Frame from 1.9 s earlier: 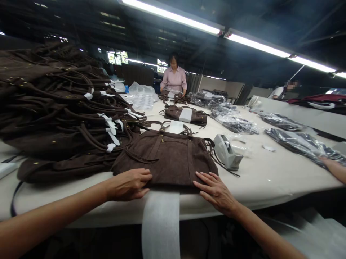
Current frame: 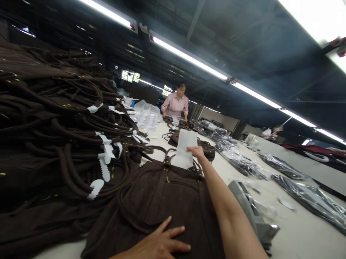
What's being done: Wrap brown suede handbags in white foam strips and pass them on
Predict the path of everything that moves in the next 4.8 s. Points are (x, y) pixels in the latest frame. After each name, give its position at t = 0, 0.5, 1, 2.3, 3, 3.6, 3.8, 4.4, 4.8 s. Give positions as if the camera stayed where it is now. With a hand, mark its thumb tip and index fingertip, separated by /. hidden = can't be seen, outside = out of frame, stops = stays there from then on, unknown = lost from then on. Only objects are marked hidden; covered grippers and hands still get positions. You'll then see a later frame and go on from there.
white foam strip: (185, 149) (183, 186) (188, 191) (182, 234) (177, 225) (175, 223) (175, 220) (176, 225) (181, 230)
left hand: outside outside (180, 214)/(194, 207) (184, 227)/(186, 225) (184, 201)/(180, 203) (180, 198)/(175, 202) (183, 193)/(179, 197) (179, 196)/(176, 202) (188, 197)/(185, 195)
right hand: (188, 147)/(189, 151) (190, 198)/(186, 189) (195, 215)/(188, 200) (190, 207)/(193, 216) (188, 197)/(190, 202) (194, 194)/(197, 199) (196, 201)/(200, 203) (196, 202)/(203, 205) (197, 202)/(205, 206)

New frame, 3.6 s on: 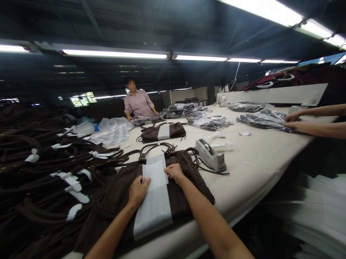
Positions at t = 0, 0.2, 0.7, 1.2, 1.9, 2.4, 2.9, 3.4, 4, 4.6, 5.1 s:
white foam strip: (154, 196) (154, 194) (155, 197) (154, 197) (154, 196) (155, 197) (156, 197) (155, 194) (156, 189) (157, 181) (155, 190)
piece of clear tape: hidden hidden hidden hidden hidden hidden hidden hidden hidden (218, 150) (224, 166)
left hand: (149, 179)/(146, 183) (152, 174)/(151, 178) (151, 178)/(148, 183) (150, 174)/(151, 175) (150, 176)/(149, 179) (148, 176)/(148, 181) (147, 177)/(147, 178) (165, 182)/(160, 171) (164, 182)/(165, 173) stops
right hand: (164, 169)/(166, 171) (167, 173)/(168, 173) (164, 174)/(169, 172) (161, 173)/(169, 173) (162, 167)/(166, 172) (159, 172)/(166, 176) (159, 173)/(166, 176) (161, 175)/(166, 179) (213, 150)/(216, 153) (221, 152)/(224, 156) (225, 163)/(226, 168)

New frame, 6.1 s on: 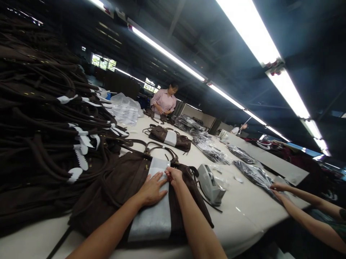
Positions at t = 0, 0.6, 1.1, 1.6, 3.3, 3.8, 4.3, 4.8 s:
white foam strip: (154, 200) (153, 199) (153, 200) (153, 199) hidden (158, 188) (153, 197) (154, 199)
piece of clear tape: hidden hidden hidden hidden hidden (224, 177) (224, 200) (169, 167)
right hand: (167, 168)/(167, 169) (163, 170)/(167, 174) (210, 172)/(210, 174) (168, 167)/(170, 170) (223, 180)/(223, 186) (227, 178)/(227, 181) (227, 202)/(227, 210) (172, 162)/(172, 165)

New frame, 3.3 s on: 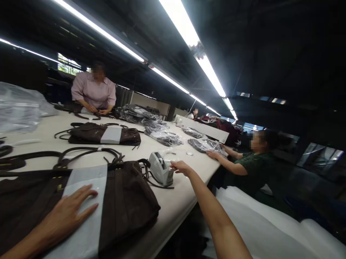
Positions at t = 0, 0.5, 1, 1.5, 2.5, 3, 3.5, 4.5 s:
white foam strip: hidden (81, 211) (71, 228) (72, 230) (76, 229) (69, 229) (80, 211) (77, 214)
piece of clear tape: hidden (168, 159) (172, 179) (92, 176) (82, 191) hidden hidden hidden
piece of clear tape: hidden hidden hidden hidden hidden hidden (167, 165) (174, 180)
right hand: (170, 162)/(170, 167) (170, 159)/(171, 162) (175, 180)/(175, 186) (96, 168)/(97, 172) (82, 189)/(86, 189) (165, 157)/(166, 156) (166, 165)/(168, 169) (176, 179)/(176, 183)

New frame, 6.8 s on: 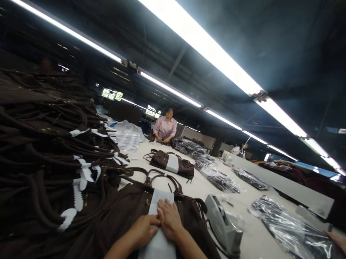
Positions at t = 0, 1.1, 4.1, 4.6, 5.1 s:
brown suede handbag: (154, 227) outside (134, 257) outside (142, 244)
white foam strip: (159, 224) outside outside outside (148, 251)
left hand: (156, 232)/(166, 230) (164, 254)/(157, 241) unknown
right hand: (160, 209)/(156, 204) outside (202, 224)/(197, 224) (202, 228)/(198, 229) (200, 214)/(201, 217)

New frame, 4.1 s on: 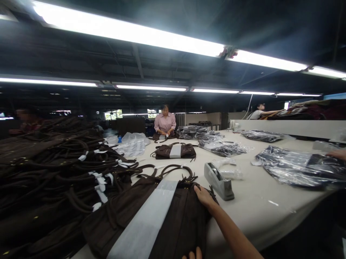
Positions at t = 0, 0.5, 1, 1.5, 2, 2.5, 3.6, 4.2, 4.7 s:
brown suede handbag: (151, 219) (151, 220) (152, 210) (159, 209) (158, 208) (156, 210) (165, 214) (158, 212) (161, 210)
white foam strip: (150, 219) (151, 220) (154, 212) (160, 210) (160, 211) (158, 212) (165, 211) (158, 212) (161, 210)
right hand: (195, 186)/(194, 188) (194, 188)/(193, 190) (196, 180)/(197, 182) (197, 183)/(200, 182) (201, 182)/(208, 182) (195, 185)/(196, 174) (194, 193)/(197, 180) outside/(184, 230) outside/(191, 225)

